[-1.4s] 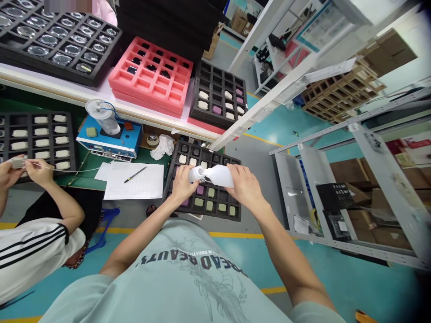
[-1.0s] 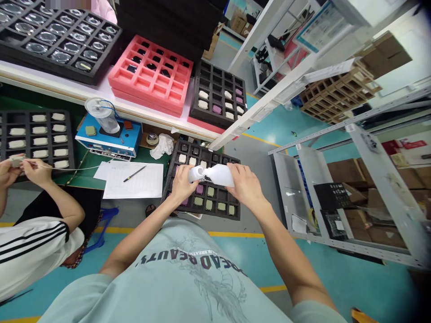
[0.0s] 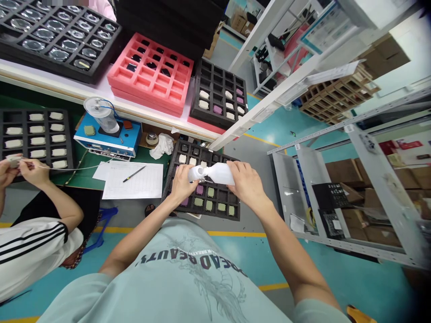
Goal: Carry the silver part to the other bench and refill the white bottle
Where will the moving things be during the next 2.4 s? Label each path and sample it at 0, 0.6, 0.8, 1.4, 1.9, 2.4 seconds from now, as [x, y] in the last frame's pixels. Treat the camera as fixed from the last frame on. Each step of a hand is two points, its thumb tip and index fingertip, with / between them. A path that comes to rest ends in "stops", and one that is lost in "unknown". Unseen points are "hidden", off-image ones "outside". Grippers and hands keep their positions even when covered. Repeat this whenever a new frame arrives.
right hand: [232, 182]/[228, 163] [232, 180]/[227, 160] [233, 179]/[226, 160] [235, 179]/[226, 162] [233, 175]/[223, 164] [227, 173]/[220, 165]

